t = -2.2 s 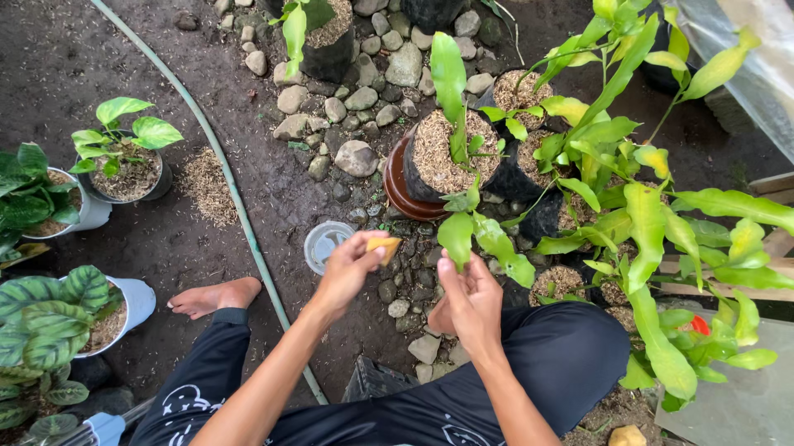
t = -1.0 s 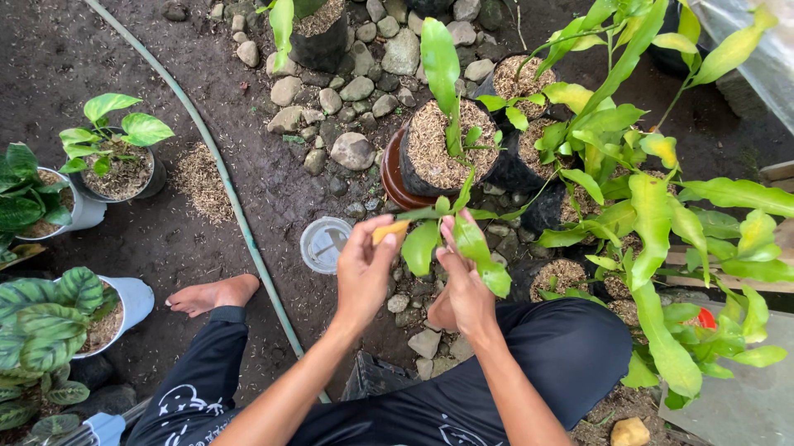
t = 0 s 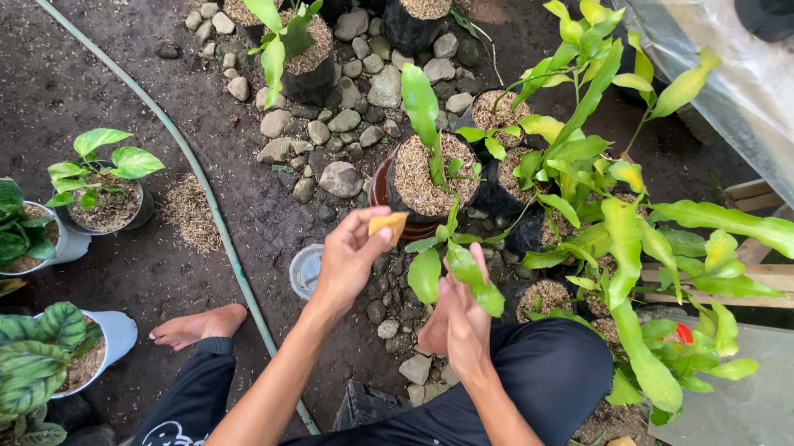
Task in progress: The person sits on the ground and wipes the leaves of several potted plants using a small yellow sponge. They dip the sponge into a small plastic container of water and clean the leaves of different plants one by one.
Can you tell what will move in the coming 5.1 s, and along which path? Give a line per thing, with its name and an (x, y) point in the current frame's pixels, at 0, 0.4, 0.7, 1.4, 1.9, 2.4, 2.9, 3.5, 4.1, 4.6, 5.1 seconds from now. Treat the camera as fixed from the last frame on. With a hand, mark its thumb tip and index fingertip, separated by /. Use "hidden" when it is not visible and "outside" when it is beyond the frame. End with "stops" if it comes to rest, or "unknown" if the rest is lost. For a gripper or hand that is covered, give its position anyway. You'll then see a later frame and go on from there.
small yellow sponge: (388, 225) (407, 207) (442, 250) (442, 269) (453, 303) (458, 307) (461, 337) hidden hidden (451, 322) (462, 330)
leafy stem of potted cactus: (452, 251) (447, 244) (456, 264) (459, 289) (457, 285) (464, 284) (460, 282) (457, 286) (462, 283) stops
left hand: (386, 230)/(387, 209) (408, 217)/(408, 195) (440, 262)/(446, 238) (436, 276)/(448, 256) (439, 319)/(454, 301) (452, 315)/(461, 293) (455, 357)/(464, 337) (323, 281)/(329, 281) (441, 327)/(460, 300) (444, 327)/(461, 309) (448, 372)/(465, 352)
right hand: (448, 287)/(471, 254) (445, 309)/(463, 287) (474, 292)/(477, 263) (457, 322)/(458, 283) (471, 337)/(465, 302) (459, 340)/(461, 314) (467, 355)/(458, 314) (464, 352)/(455, 312) (461, 352)/(457, 312) (469, 351)/(463, 312) (495, 343)/(454, 308)

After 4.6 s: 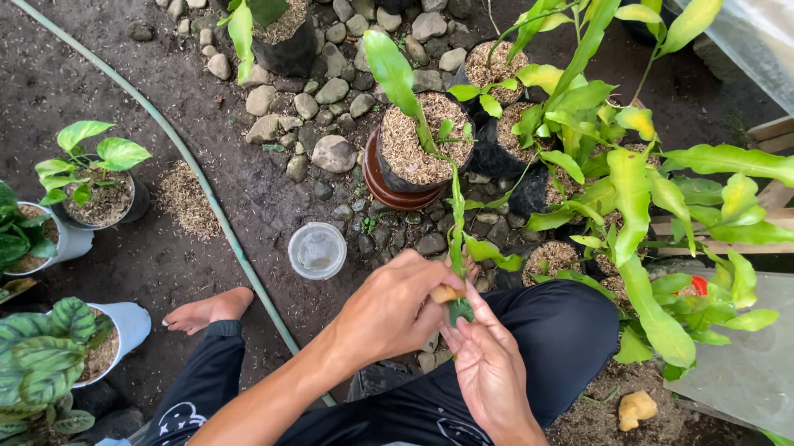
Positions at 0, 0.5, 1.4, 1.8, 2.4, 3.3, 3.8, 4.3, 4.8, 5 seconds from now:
small yellow sponge: (444, 294) (456, 302) (442, 303) (454, 336) (444, 256) (441, 215) (340, 181) (328, 214) (318, 243) (339, 230)
leafy stem of potted cactus: (459, 253) (454, 250) (465, 259) (470, 258) (462, 257) (462, 252) (424, 220) stops
left hand: (437, 300)/(453, 280) (444, 345)/(459, 324) (430, 325)/(446, 301) (442, 349)/(453, 339) (438, 267)/(452, 245) (427, 222)/(447, 208) (341, 183)/(338, 174) (316, 254)/(317, 259) (325, 242)/(317, 233) (336, 241)/(337, 219)
right hand: (468, 321)/(462, 280) (492, 311)/(449, 278) (464, 315)/(445, 284) (465, 313)/(447, 283) (462, 313)/(454, 283) (476, 313)/(461, 288) (493, 292)/(500, 273) (402, 290)/(419, 236) (417, 242)/(402, 226) (414, 245)/(408, 216)

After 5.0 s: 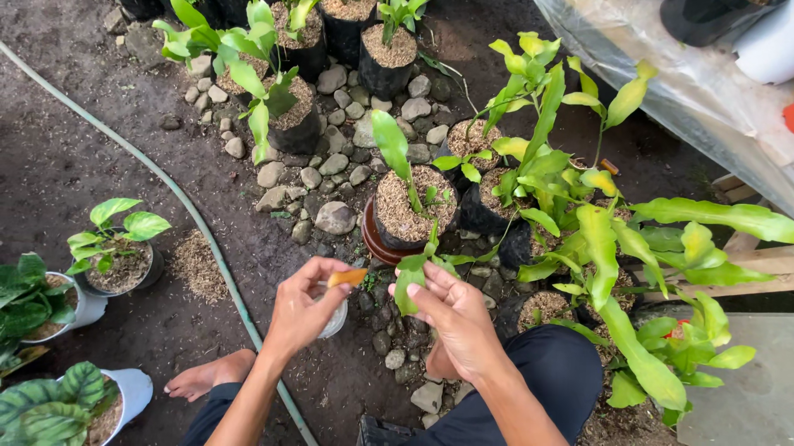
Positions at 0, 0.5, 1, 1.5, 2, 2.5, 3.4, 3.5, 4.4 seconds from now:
small yellow sponge: (347, 278) (410, 299) (337, 262) (367, 151) (407, 136) (403, 111) (396, 135) (394, 134) hidden
leafy stem of potted cactus: (419, 269) (420, 259) (418, 250) (415, 192) (406, 184) (402, 174) (402, 175) (401, 176) (409, 145)
left hand: (345, 287)/(346, 268) (393, 331)/(415, 312) (335, 267)/(337, 248) (365, 168)/(361, 141) (392, 152)/(424, 96) (392, 112)/(409, 75) (384, 138)/(419, 104) (376, 146)/(413, 110) (397, 162)/(400, 139)
right hand: (412, 287)/(407, 263) (430, 305)/(408, 259) (410, 263)/(398, 216) (427, 138)/(407, 152) (422, 117)/(402, 125) (419, 119)/(400, 122) (411, 126)/(399, 117) (409, 125)/(397, 117) (419, 113)/(410, 108)

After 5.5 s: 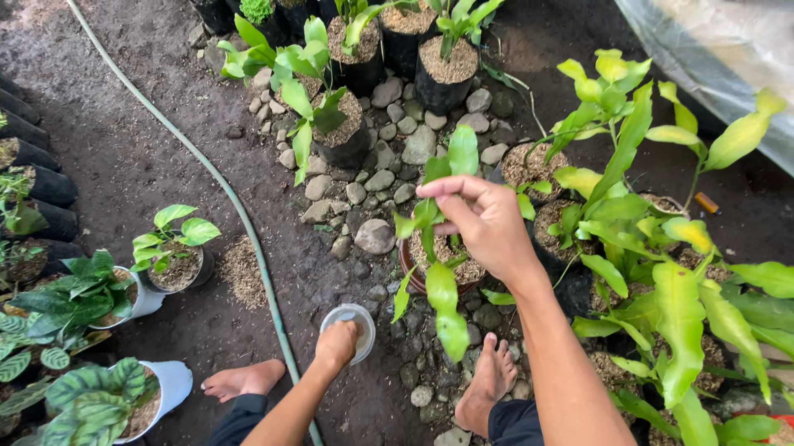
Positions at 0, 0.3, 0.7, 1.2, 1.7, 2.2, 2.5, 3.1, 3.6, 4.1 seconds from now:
small yellow sponge: hidden hidden (365, 208) (417, 210) (427, 207) (441, 186) (450, 152) (381, 140) (433, 215) (439, 214)
leafy stem of potted cactus: (429, 235) (426, 227) (422, 239) (429, 242) (428, 239) (428, 236) (427, 230) (435, 219) (443, 205) (447, 212)
left hand: (352, 333)/(361, 332) (348, 329)/(354, 327) (353, 224)/(362, 198) (398, 216)/(433, 184) (392, 193)/(446, 179) (399, 186)/(440, 187) (409, 163)/(437, 166) (377, 151)/(387, 128) (409, 242)/(429, 227) (411, 243)/(436, 230)
right hand: (440, 196)/(425, 184) (433, 209)/(423, 183) (425, 223)/(414, 184) (442, 225)/(428, 175) (452, 212)/(428, 169) (433, 211)/(460, 138) (435, 208)/(441, 160) (446, 196)/(452, 150) (451, 184)/(469, 142) (456, 183)/(472, 137)

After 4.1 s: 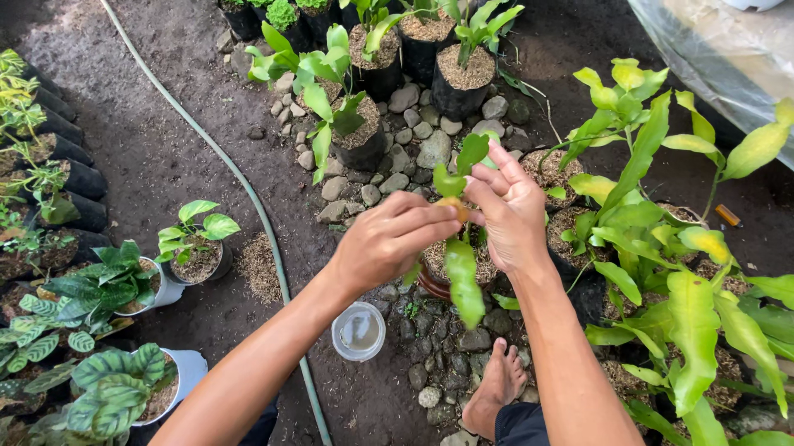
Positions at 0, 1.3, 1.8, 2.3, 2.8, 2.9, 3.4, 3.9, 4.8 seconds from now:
small yellow sponge: (453, 209) (456, 184) (470, 199) (465, 207) (464, 238) (468, 212) (465, 254) (366, 333) (458, 174)
leafy stem of potted cactus: (460, 208) (460, 205) (476, 209) (474, 202) (478, 202) (477, 197) (476, 200) (439, 208) (432, 180)
left hand: (424, 236)/(450, 224) (437, 215)/(462, 201) (448, 229)/(471, 217) (438, 228)/(461, 216) (453, 268)/(463, 249) (466, 247)/(473, 227) (453, 277)/(467, 262) (366, 334)/(366, 329) (449, 202)/(463, 176)
right hand: (470, 181)/(487, 137) (473, 188)/(455, 186) (482, 190)/(471, 191) (490, 181)/(484, 183) (496, 174)/(490, 175) (494, 173)/(487, 172) (488, 170)/(478, 166) (442, 194)/(435, 176) (433, 204)/(440, 175)

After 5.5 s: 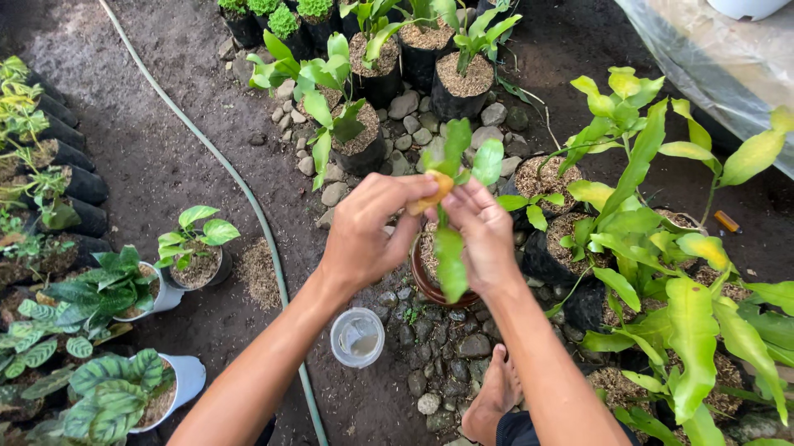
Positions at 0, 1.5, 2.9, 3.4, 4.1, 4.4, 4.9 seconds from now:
small yellow sponge: (431, 192) (372, 240) hidden (348, 312) (393, 316) (406, 356) (353, 340)
leafy stem of potted cactus: (447, 198) (451, 224) (438, 275) (444, 283) (439, 287) (436, 283) (434, 293)
left hand: (418, 212)/(437, 187) (364, 250)/(379, 231) (428, 393)/(451, 384) (343, 320)/(355, 303) (388, 331)/(393, 317) (399, 363)/(408, 352) (351, 343)/(358, 332)
right hand: (448, 202)/(449, 169) (461, 216)/(468, 182) (487, 325)/(453, 286) (472, 341)/(463, 312) (441, 327)/(430, 284) (437, 326)/(428, 281) (479, 373)/(477, 326)

